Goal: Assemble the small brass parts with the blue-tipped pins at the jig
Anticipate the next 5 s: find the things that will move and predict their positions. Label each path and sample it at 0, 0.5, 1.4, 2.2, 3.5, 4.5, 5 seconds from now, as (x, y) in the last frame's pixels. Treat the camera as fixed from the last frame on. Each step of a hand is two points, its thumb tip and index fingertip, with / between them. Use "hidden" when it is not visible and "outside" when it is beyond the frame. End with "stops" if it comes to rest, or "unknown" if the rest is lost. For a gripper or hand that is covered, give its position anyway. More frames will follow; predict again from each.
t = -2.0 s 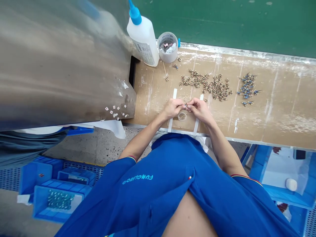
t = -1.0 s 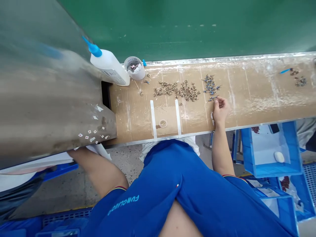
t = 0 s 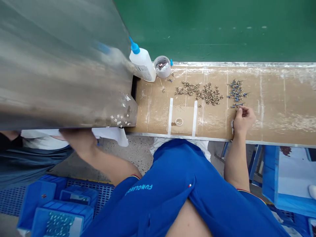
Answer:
left hand: (92, 109)/(91, 117) (134, 138)/(134, 134) (175, 106)/(173, 106) (177, 110)/(176, 110) (179, 108)/(177, 108) (183, 112)/(181, 112) (183, 112)/(181, 112)
right hand: (239, 107)/(237, 108) (239, 109)/(237, 108) (240, 108)/(238, 108) (204, 112)/(202, 112) (181, 118)/(181, 121) (188, 104)/(186, 106) (186, 106)/(184, 107)

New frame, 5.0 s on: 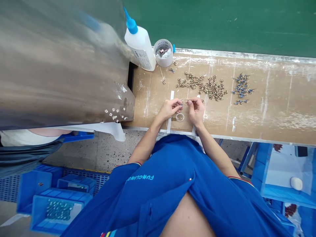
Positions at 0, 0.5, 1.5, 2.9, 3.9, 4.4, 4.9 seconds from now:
small brass bell-shaped part: hidden hidden (201, 101) (185, 102) (183, 104) stops
right hand: (189, 101)/(186, 102) (189, 101)/(186, 102) (201, 106)/(197, 102) (185, 102)/(185, 103) (182, 107)/(184, 108) stops

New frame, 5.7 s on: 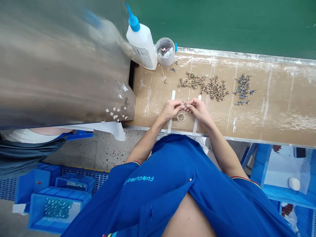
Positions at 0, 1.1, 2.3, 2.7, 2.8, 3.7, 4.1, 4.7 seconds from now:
small brass bell-shaped part: (185, 104) (184, 106) (244, 106) hidden hidden hidden hidden hidden
blue-tipped pin: (184, 106) (183, 107) (244, 106) hidden hidden hidden hidden hidden
blue-tipped pin: hidden hidden hidden hidden hidden hidden (172, 116) (179, 106)
right hand: (183, 105)/(187, 106) (181, 107)/(186, 108) (248, 104)/(245, 106) (247, 107)/(245, 107) (247, 107)/(246, 107) (246, 111)/(247, 107) (246, 110)/(247, 108) (228, 105)/(226, 105)

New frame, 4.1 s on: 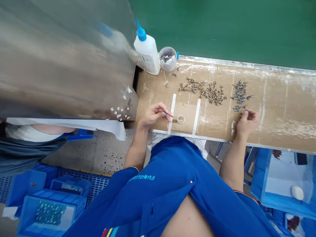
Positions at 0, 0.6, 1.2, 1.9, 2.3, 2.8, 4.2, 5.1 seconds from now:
blue-tipped pin: (172, 117) (180, 108) (182, 107) stops
left hand: (166, 114)/(165, 114) (181, 109)/(177, 108) (184, 110)/(181, 109) (185, 110)/(182, 109) stops
right hand: (244, 114)/(245, 112) (226, 109)/(224, 108) (180, 118)/(179, 120) (182, 117)/(180, 120) (186, 113)/(185, 116) (196, 102)/(194, 104) (189, 105)/(188, 107) (194, 103)/(192, 105)

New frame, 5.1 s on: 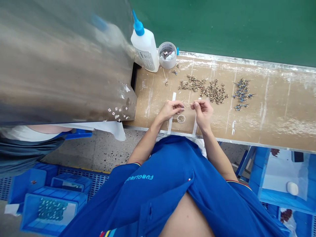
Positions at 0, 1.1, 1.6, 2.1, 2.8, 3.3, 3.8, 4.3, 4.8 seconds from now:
small brass bell-shaped part: hidden hidden hidden (203, 96) (195, 105) (187, 105) stops
right hand: (195, 103)/(193, 104) (189, 114)/(188, 109) (199, 96)/(199, 97) (206, 99)/(200, 99) (194, 103)/(194, 103) (186, 105)/(187, 106) (184, 106)/(186, 108) (184, 110)/(186, 111) (184, 107)/(187, 109)

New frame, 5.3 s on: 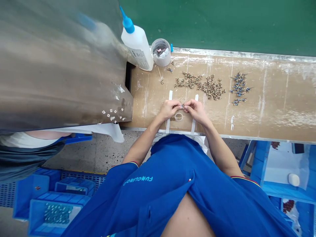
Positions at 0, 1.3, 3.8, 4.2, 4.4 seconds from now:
blue-tipped pin: (183, 107) (226, 107) hidden hidden hidden
small brass bell-shaped part: (184, 105) (228, 106) hidden hidden hidden
left hand: (182, 107)/(181, 111) (119, 149)/(124, 154) (125, 142)/(120, 137) (177, 105)/(170, 102) (181, 106)/(176, 103)
right hand: (181, 106)/(184, 107) (228, 107)/(227, 108) (244, 106)/(240, 107) (243, 107)/(240, 107) (223, 107)/(220, 106)

